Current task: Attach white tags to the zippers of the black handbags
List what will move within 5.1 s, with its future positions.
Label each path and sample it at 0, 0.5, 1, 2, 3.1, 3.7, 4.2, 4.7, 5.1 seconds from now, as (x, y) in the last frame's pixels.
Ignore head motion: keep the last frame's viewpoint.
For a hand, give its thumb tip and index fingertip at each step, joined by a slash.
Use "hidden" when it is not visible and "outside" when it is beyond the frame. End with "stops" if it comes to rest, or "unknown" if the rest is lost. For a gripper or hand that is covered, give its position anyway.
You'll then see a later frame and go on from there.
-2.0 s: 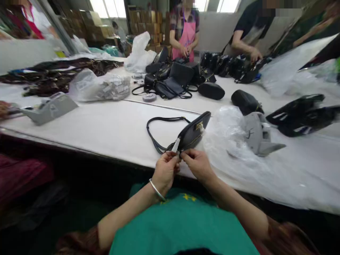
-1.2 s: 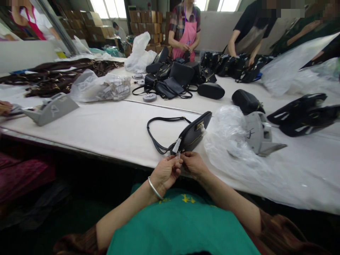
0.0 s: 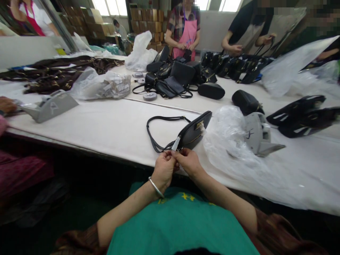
black handbag with strap: (193, 132) (194, 132) (193, 131) (190, 132) (186, 133) (192, 133) stops
left hand: (181, 153)/(175, 153) (179, 154)/(176, 152) (177, 161)/(177, 153) (183, 152)/(184, 153) (177, 150)/(178, 150) (182, 150)/(179, 151) (182, 152)/(180, 153) (181, 153)/(180, 155) (182, 154)/(182, 152)
right hand: (173, 151)/(177, 157) (179, 152)/(178, 159) (186, 152)/(184, 150) (185, 158)/(184, 158) (245, 141)/(240, 142) (194, 156)/(192, 152) (183, 153)/(183, 153) (181, 154)/(181, 155) (181, 152)/(181, 153)

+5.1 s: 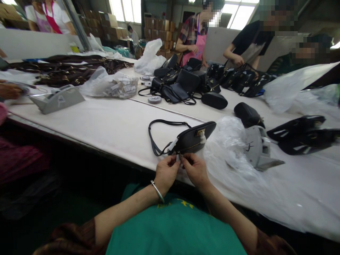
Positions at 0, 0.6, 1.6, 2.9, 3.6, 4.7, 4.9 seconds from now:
right hand: (181, 157)/(181, 159) (181, 157)/(181, 159) (182, 155)/(181, 158) (180, 154)/(180, 158) (182, 157)/(179, 159) (275, 148)/(272, 151) (282, 154)/(282, 155)

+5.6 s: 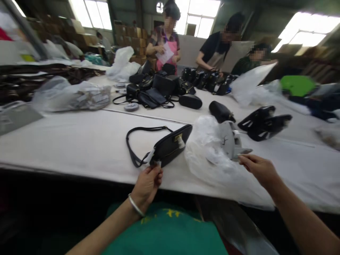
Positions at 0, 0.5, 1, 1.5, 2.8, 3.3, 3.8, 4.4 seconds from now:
small white zipper tag: (158, 164) (158, 168) (158, 168) (158, 168) hidden (160, 171) hidden hidden
right hand: (236, 156)/(237, 161) (162, 167)/(164, 173) (161, 167)/(163, 172) (164, 168)/(164, 173) (158, 169)/(159, 174) (161, 170)/(161, 173) (159, 169)/(161, 172) (159, 167)/(162, 174)

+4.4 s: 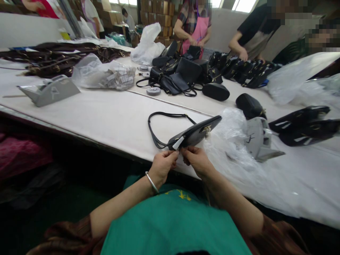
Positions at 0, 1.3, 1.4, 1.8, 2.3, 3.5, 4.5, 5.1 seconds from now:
left hand: (179, 151)/(178, 156) (176, 151)/(175, 154) (176, 152)/(176, 154) (177, 154)/(176, 153) (175, 156)/(181, 154) (181, 151)/(176, 152) (183, 154)/(184, 155) (185, 151)/(182, 152)

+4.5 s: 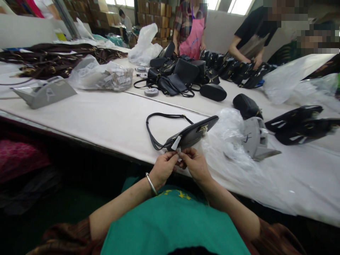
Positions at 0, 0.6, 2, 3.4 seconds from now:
left hand: (182, 154)/(183, 156) (183, 152)/(180, 153) (178, 152)/(179, 153) (166, 151)/(163, 153)
right hand: (178, 152)/(181, 154) (181, 148)/(180, 151) (187, 148)/(185, 150) (187, 149)/(181, 153)

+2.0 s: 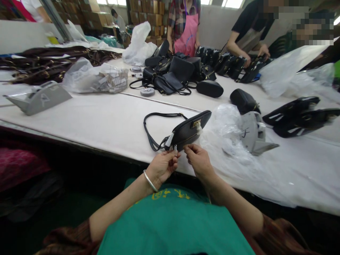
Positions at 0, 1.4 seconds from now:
left hand: (176, 151)/(176, 153) (164, 152)/(161, 154)

